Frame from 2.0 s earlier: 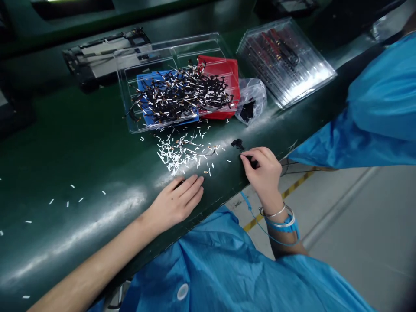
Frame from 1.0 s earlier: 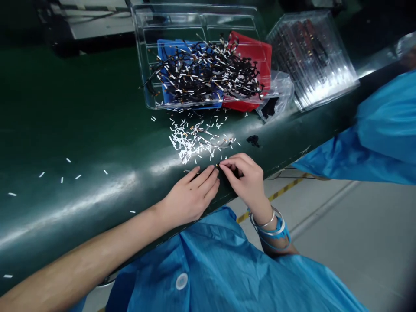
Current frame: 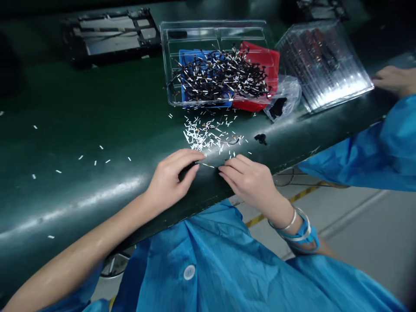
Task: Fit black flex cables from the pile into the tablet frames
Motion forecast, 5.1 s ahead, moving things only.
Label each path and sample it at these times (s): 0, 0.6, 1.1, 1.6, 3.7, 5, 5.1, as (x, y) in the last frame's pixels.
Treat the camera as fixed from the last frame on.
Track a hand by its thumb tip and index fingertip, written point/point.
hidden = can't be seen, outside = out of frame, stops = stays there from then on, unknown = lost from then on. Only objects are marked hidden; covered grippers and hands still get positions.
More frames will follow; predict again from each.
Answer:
open black tablet frame: (112, 36) (112, 36) (112, 36) (112, 36) (75, 163) (108, 193) (108, 193)
thin black flex cable: (207, 165) (208, 161) (206, 144) (200, 156) (221, 136) (109, 186) (109, 185)
left hand: (199, 166)/(208, 163) (208, 164)/(211, 172) (203, 155)/(209, 146) (200, 160)/(207, 130) (70, 206)/(60, 217) (122, 215)/(121, 196) (121, 213)/(122, 195)
right hand: (223, 170)/(221, 173) (215, 162)/(212, 166) (228, 139)/(217, 135) (206, 152)/(201, 157) (229, 130)/(235, 131) (117, 178)/(121, 178) (119, 175)/(123, 175)

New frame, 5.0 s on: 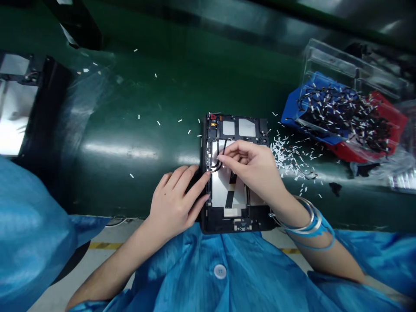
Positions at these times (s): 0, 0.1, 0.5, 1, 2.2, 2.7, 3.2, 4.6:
open black tablet frame: (237, 173) (236, 173) (238, 165) (240, 160) (266, 175) (207, 25) outside outside
thin black flex cable: (218, 162) (218, 162) (219, 159) (219, 157) (222, 138) hidden hidden hidden
left hand: (205, 192)/(209, 174) (205, 190)/(208, 174) (213, 196)/(218, 171) (213, 195)/(216, 170) (207, 203)/(202, 166) (189, 22)/(193, 20) (270, 106)/(293, 82) (302, 189)/(345, 195)
right hand: (218, 157)/(219, 158) (220, 155)/(221, 156) (227, 151)/(227, 154) (231, 165)/(221, 162) (276, 187)/(266, 169) (336, 181)/(325, 181) (374, 188)/(360, 186) (379, 162)/(343, 153)

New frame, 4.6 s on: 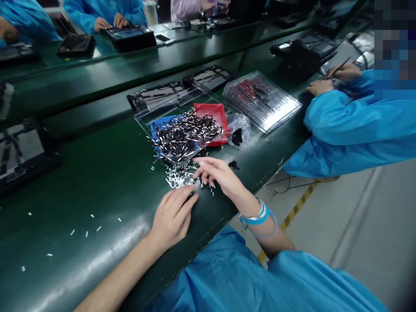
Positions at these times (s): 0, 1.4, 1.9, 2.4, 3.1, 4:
left hand: (188, 207)/(203, 195) (217, 200)/(220, 188) (218, 201)/(220, 188) (217, 202)/(220, 188) (217, 203)/(220, 188) (202, 190)/(211, 186)
right hand: (200, 161)/(194, 161) (238, 176)/(239, 178) (241, 176)/(239, 179) (234, 183)/(232, 185) (220, 175)/(218, 178) (215, 179)/(212, 182)

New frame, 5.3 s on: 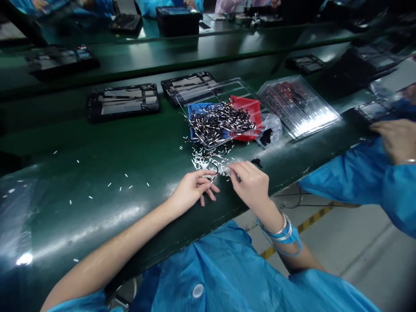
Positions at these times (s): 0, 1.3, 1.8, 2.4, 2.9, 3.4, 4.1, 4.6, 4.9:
open black tablet frame: (124, 101) (124, 101) (97, 120) (71, 137) (154, 200) (153, 197) (154, 193) stops
thin black flex cable: (215, 167) (224, 168) (227, 152) (227, 161) (163, 207) (138, 191) (138, 189) (142, 189) (137, 188)
right hand: (231, 170)/(224, 171) (233, 162)/(225, 160) (233, 154)/(230, 152) (234, 158)/(235, 152) (164, 197)/(167, 190) (139, 189)/(137, 183) (138, 184)/(141, 184) (143, 182)/(143, 182) (145, 180)/(141, 177)

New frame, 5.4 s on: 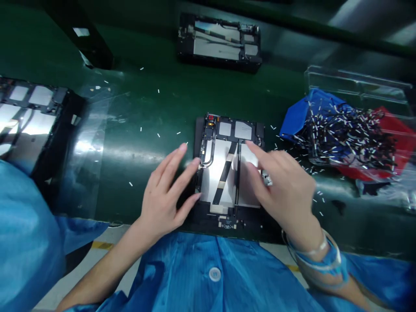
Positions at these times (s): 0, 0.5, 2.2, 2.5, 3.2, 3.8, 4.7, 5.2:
open black tablet frame: (229, 173) (232, 158) (284, 20) stops
open black tablet frame: (220, 42) (220, 42) hidden hidden (230, 181) stops
thin black flex cable: hidden hidden hidden (390, 170) (279, 215) (277, 207) (257, 200) (215, 211)
left hand: (197, 192)/(200, 162) (185, 188)/(182, 154) unknown
right hand: (246, 165)/(242, 144) (262, 188)/(270, 155) (348, 149)/(338, 160) outside (295, 211)/(291, 219) (286, 215)/(284, 215) (297, 200)/(295, 188) (229, 215)/(216, 219)

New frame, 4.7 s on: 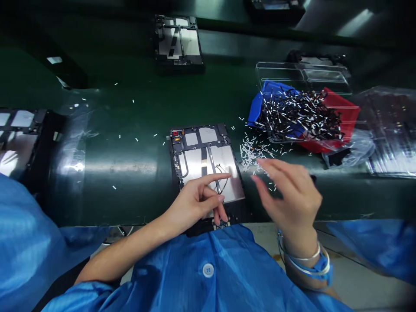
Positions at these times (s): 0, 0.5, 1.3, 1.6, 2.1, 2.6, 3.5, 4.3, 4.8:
thin black flex cable: (224, 180) (183, 192) (185, 172) stops
left hand: (231, 196)/(234, 176) (180, 215)/(191, 176) (169, 199)/(180, 183) (167, 196)/(179, 182) (166, 195)/(179, 183) (165, 195)/(179, 181) (164, 195)/(179, 183) (185, 202)/(187, 180) (185, 202)/(186, 181)
right hand: (258, 175)/(251, 164) (194, 194)/(184, 198) (183, 164)/(186, 166) (184, 164)/(187, 166) (189, 165)/(190, 167) (190, 164)/(190, 166) (190, 164)/(190, 167) (193, 163)/(189, 166) (191, 163)/(188, 162)

